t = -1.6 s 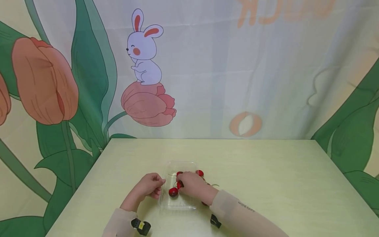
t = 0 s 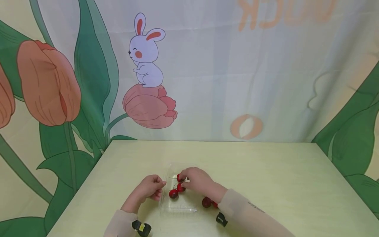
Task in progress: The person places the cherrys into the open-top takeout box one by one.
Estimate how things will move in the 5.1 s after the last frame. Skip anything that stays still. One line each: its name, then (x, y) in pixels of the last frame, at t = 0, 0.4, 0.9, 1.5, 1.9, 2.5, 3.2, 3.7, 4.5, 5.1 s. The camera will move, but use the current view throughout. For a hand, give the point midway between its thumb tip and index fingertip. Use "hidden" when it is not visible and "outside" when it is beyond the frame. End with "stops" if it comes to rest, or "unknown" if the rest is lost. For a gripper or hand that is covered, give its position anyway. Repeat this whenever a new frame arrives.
right hand: (182, 178) (184, 176) (196, 178) (209, 185) (212, 190) (215, 195) (213, 196) (212, 197) (213, 198) (216, 196)

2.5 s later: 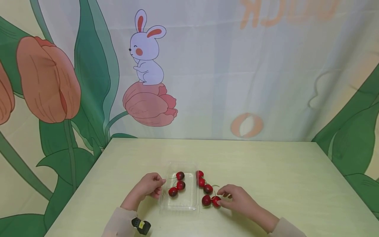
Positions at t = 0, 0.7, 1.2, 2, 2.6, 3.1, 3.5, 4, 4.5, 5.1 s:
red cherry with stem: (216, 201) (217, 201) (216, 201) (218, 201) (220, 199) (223, 195) (222, 191) (216, 184) (208, 180) (198, 180)
right hand: (215, 193) (213, 194) (212, 195) (213, 196) (215, 194) (218, 191) (217, 187) (212, 180) (205, 177) (197, 175)

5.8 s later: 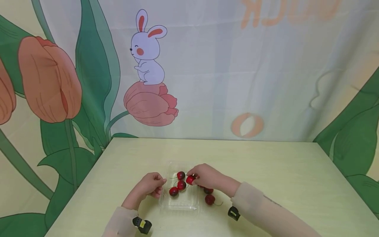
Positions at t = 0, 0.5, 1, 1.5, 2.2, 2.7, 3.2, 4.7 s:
red cherry with stem: (191, 180) (188, 181) (188, 181) (186, 180) (184, 181) stops
right hand: (190, 175) (188, 176) (187, 176) (185, 176) (183, 177) (183, 178) (183, 179) (185, 170)

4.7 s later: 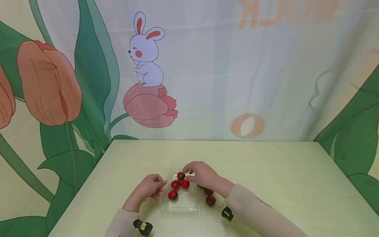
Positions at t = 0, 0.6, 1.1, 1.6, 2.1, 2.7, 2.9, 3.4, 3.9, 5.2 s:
dark red cherry with stem: (210, 201) (210, 201) (210, 201) (210, 201) (210, 201) (210, 200) (210, 200) (210, 201) (211, 201) (211, 192)
right hand: (185, 171) (197, 173) (203, 177) (206, 187) (208, 193) (208, 196) (208, 196) (208, 196) (208, 197) (209, 189)

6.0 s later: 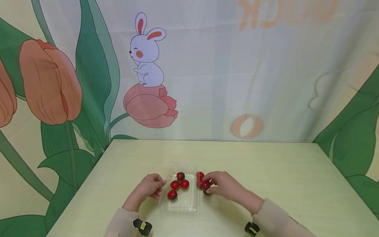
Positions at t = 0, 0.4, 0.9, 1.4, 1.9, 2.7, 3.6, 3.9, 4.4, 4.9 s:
dark red cherry with stem: (205, 185) (201, 182) (194, 183) (186, 186) (183, 191) (180, 197) (180, 199) stops
right hand: (204, 182) (200, 179) (193, 179) (187, 182) (183, 186) (181, 192) (180, 195) stops

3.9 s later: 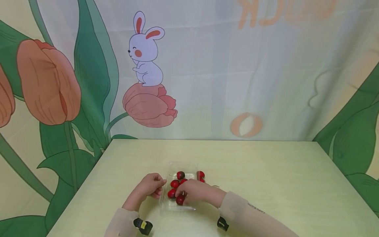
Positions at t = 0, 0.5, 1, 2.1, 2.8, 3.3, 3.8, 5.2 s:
right hand: (181, 195) (182, 195) (182, 195) (182, 195) (181, 186) (186, 180) (196, 177) (207, 184)

